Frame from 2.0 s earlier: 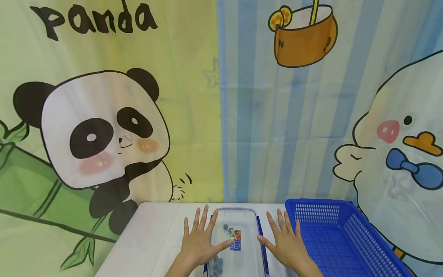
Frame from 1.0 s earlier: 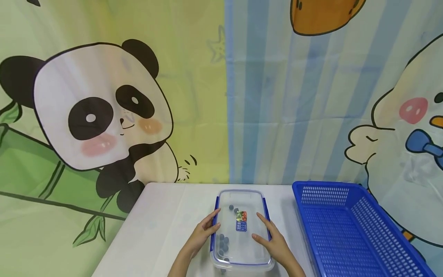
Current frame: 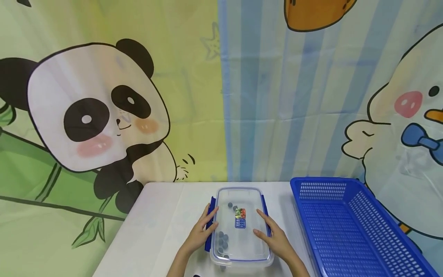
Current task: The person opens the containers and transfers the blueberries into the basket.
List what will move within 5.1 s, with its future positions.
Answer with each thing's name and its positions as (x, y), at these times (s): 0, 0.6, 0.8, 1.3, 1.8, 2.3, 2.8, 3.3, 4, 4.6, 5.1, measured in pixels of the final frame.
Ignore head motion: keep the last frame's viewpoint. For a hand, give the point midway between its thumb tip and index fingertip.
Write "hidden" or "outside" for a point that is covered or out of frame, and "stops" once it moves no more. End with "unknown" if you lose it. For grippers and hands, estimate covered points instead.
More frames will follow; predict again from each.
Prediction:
right hand: (255, 220) (260, 219) (261, 219) (260, 219) (261, 221) (259, 222) (260, 218) (259, 218) (260, 218) (260, 217) (262, 215)

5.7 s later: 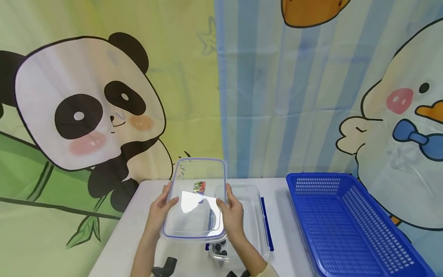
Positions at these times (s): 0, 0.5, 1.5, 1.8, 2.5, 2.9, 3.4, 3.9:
clear plastic lid with blue rim and label: (198, 196) (156, 206) (162, 224) stops
left hand: (172, 191) (134, 199) (141, 219) (142, 219) (141, 220) (159, 205) (208, 211) (214, 219)
right hand: (221, 192) (179, 202) (180, 220) (180, 222) (173, 224) (180, 205) (251, 203) (255, 214)

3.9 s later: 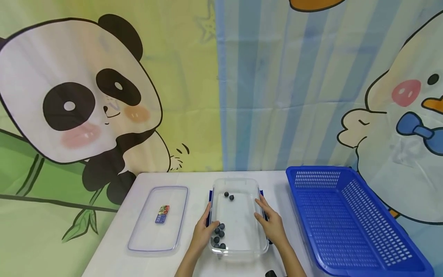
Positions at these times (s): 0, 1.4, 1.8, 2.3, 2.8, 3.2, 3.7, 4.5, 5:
blueberry: (222, 246) (222, 246) (222, 246) (222, 245) (222, 246) (223, 245) (229, 231) (315, 214) (317, 224)
right hand: (254, 208) (225, 241) (223, 243) (221, 244) (220, 246) (221, 245) (229, 229) (314, 215) (318, 225)

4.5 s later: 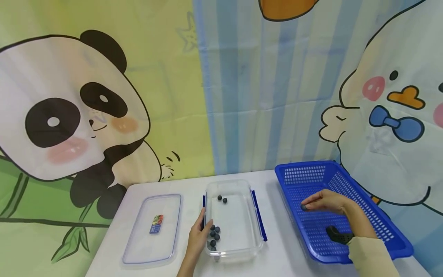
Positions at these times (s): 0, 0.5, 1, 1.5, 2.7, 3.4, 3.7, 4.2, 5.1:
blueberry: (304, 207) (307, 216) (308, 221) (303, 224) stops
right hand: (304, 208) (309, 218) (311, 221) (307, 211) (216, 248) (216, 251) (216, 252) stops

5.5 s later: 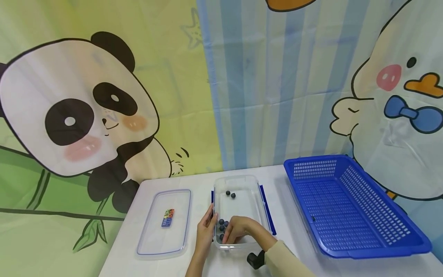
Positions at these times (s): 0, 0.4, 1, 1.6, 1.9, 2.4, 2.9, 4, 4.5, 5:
blueberry: (224, 242) (223, 237) (309, 204) (324, 221) (321, 227) hidden hidden hidden hidden hidden
right hand: (224, 247) (224, 236) (308, 204) (326, 220) (329, 215) (277, 207) (227, 237) (226, 247) stops

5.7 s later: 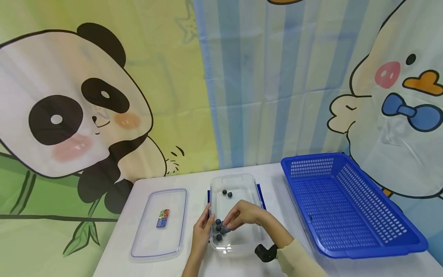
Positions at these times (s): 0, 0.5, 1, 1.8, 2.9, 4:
blueberry: (224, 229) (295, 198) (321, 209) hidden hidden hidden
right hand: (227, 228) (294, 198) (321, 209) (317, 205) (223, 216) (222, 223)

